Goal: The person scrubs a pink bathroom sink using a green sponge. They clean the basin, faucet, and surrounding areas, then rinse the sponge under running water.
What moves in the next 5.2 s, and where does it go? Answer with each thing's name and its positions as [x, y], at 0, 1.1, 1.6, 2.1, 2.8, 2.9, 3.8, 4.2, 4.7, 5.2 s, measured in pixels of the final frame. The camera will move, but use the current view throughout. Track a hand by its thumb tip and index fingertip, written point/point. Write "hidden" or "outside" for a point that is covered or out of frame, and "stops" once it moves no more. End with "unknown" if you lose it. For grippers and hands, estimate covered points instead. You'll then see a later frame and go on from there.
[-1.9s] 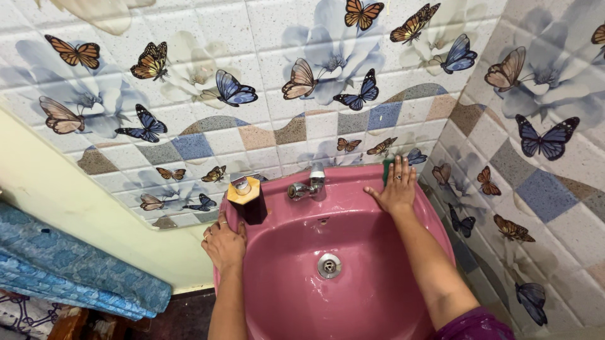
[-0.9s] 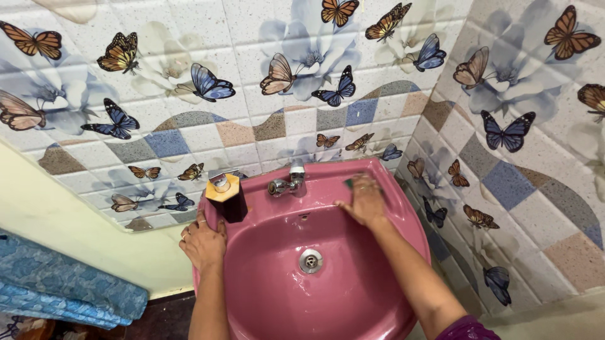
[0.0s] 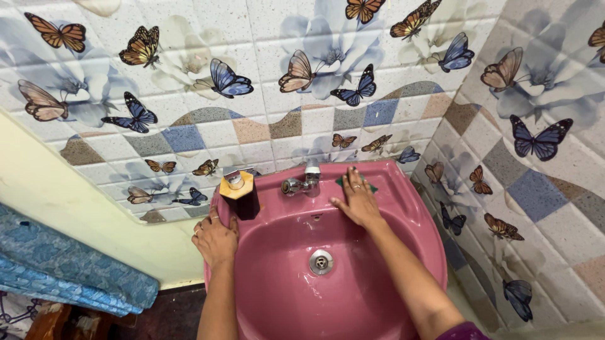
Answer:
green sponge: [355, 184] [333, 174] [387, 172] [387, 199] [415, 222] [415, 222] [403, 169] [387, 173] [392, 177] [402, 165]
left hand: [234, 217]/[212, 207] [234, 217]/[211, 207] [234, 218]/[211, 207] [234, 216]/[211, 203] [248, 258]/[234, 229] stops
right hand: [331, 199]/[347, 173] [322, 191]/[332, 165] [356, 186]/[387, 167] [370, 227]/[388, 194] [387, 246]/[418, 221] [387, 244]/[418, 216] [386, 184]/[402, 167] [389, 184]/[385, 165] [390, 186]/[386, 170] [390, 165]/[411, 165]

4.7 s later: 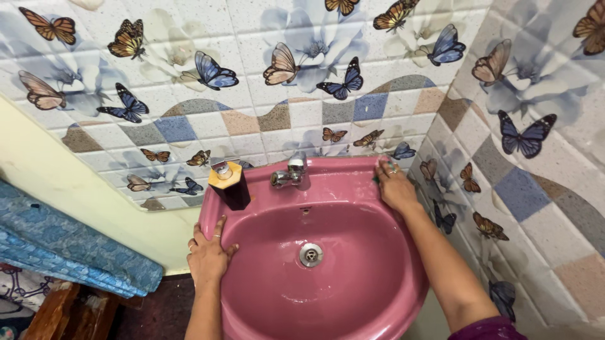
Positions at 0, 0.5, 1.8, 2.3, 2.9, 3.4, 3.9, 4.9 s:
green sponge: [383, 171] [397, 160] [337, 171] [383, 164] [393, 172] [401, 192] [394, 219] [351, 195]
right hand: [381, 180]/[378, 164] [384, 160]/[407, 160] [323, 189]/[334, 158] [369, 173]/[390, 154] [381, 184]/[394, 160] [392, 201]/[405, 184] [377, 236]/[394, 204] [329, 212]/[355, 183]

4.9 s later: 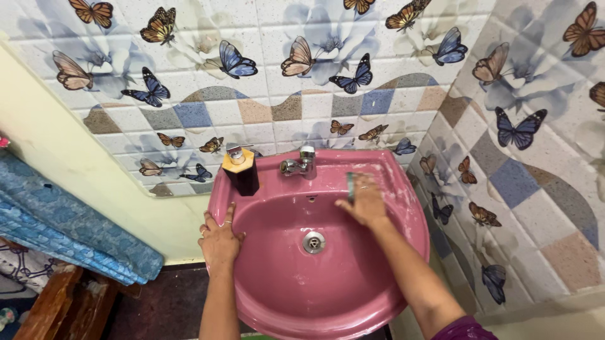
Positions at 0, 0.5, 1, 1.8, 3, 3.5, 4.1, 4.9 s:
green sponge: [355, 186] [363, 182] [368, 176] [368, 170] [327, 160] [345, 157] [352, 170] [344, 174]
right hand: [335, 202]/[359, 175] [337, 199]/[367, 176] [338, 189]/[366, 169] [334, 183]/[363, 163] [331, 163]/[329, 156] [350, 170]/[348, 161] [345, 184]/[352, 176] [337, 189]/[341, 166]

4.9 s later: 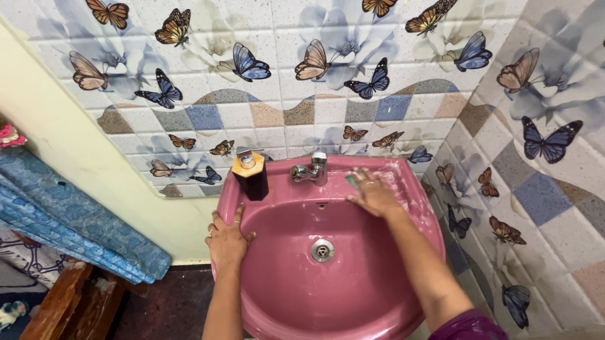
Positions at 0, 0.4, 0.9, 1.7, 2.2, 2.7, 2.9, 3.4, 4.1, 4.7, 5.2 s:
green sponge: [355, 181] [395, 182] [409, 168] [414, 258] [419, 224] [367, 191] [387, 195] [416, 215] [430, 241] [425, 234] [417, 284]
left hand: [254, 235]/[239, 203] [256, 237]/[241, 205] [254, 235]/[238, 203] [247, 251]/[239, 224] [248, 263]/[232, 232] [244, 261]/[230, 233] [243, 262]/[229, 232] [246, 261]/[232, 233] [246, 258]/[234, 231] [249, 265]/[231, 239] [254, 277]/[239, 249]
right hand: [347, 196]/[352, 173] [391, 185]/[398, 168] [392, 174]/[402, 180] [405, 267]/[420, 244] [412, 234]/[420, 212] [373, 203]/[368, 183] [385, 207]/[387, 187] [402, 230]/[428, 208] [408, 249]/[444, 233] [416, 245]/[426, 222] [413, 296]/[406, 275]

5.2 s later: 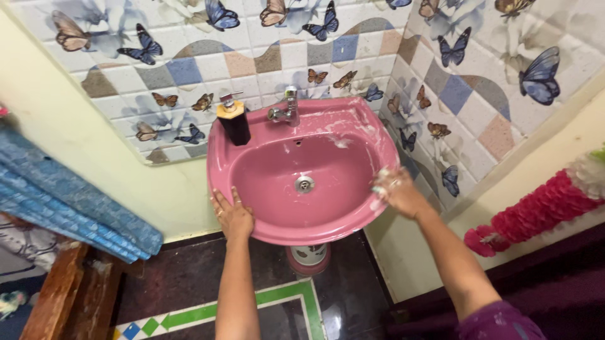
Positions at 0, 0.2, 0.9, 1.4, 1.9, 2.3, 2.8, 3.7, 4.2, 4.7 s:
green sponge: [381, 186] [384, 181] [355, 215] [367, 205] [309, 233] [339, 229] [323, 220] [250, 217] [225, 194] [277, 221]
left hand: [249, 207]/[232, 186] [248, 207]/[239, 191] [250, 206]/[247, 201] [252, 207]/[248, 202] [255, 207]/[252, 204] [269, 212]/[265, 199] [329, 222]/[326, 206] [276, 220]/[257, 205] [248, 200]/[222, 183] [304, 229]/[301, 225]
right hand: [378, 194]/[372, 183] [377, 192]/[374, 177] [349, 226]/[348, 207] [365, 214]/[359, 201] [306, 239]/[309, 224] [331, 232]/[335, 218] [327, 233]/[330, 222] [335, 212]/[336, 210] stops

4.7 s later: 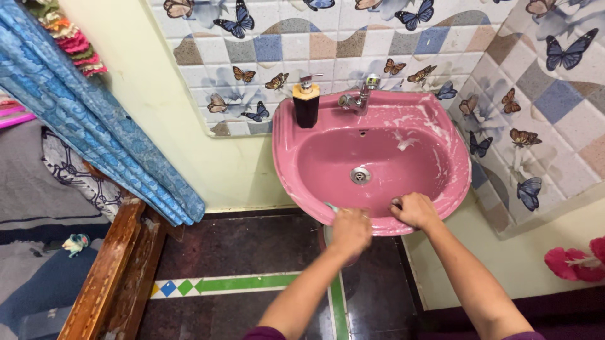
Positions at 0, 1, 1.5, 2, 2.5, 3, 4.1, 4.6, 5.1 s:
green sponge: [337, 212] [295, 170] [291, 159] [288, 159] [276, 157] [271, 135] [273, 135] [274, 115] [273, 113]
black and yellow soap dispenser: [306, 106] [306, 106] [306, 106] [306, 106] [306, 106] [306, 106] [318, 97] stops
left hand: [364, 224]/[361, 219] [315, 191]/[317, 175] [313, 185]/[269, 167] [303, 179]/[268, 169] [295, 172]/[279, 162] [300, 176]/[265, 166] [316, 108]/[301, 79] [290, 147]/[277, 138] [294, 147]/[267, 143]
right hand: [392, 209]/[394, 208] [371, 202]/[370, 195] [305, 173]/[287, 153] [297, 174]/[281, 163] [281, 175]/[270, 167] [269, 151]/[267, 139] [272, 155]/[267, 141] [265, 130]/[273, 123] [264, 129]/[267, 113]

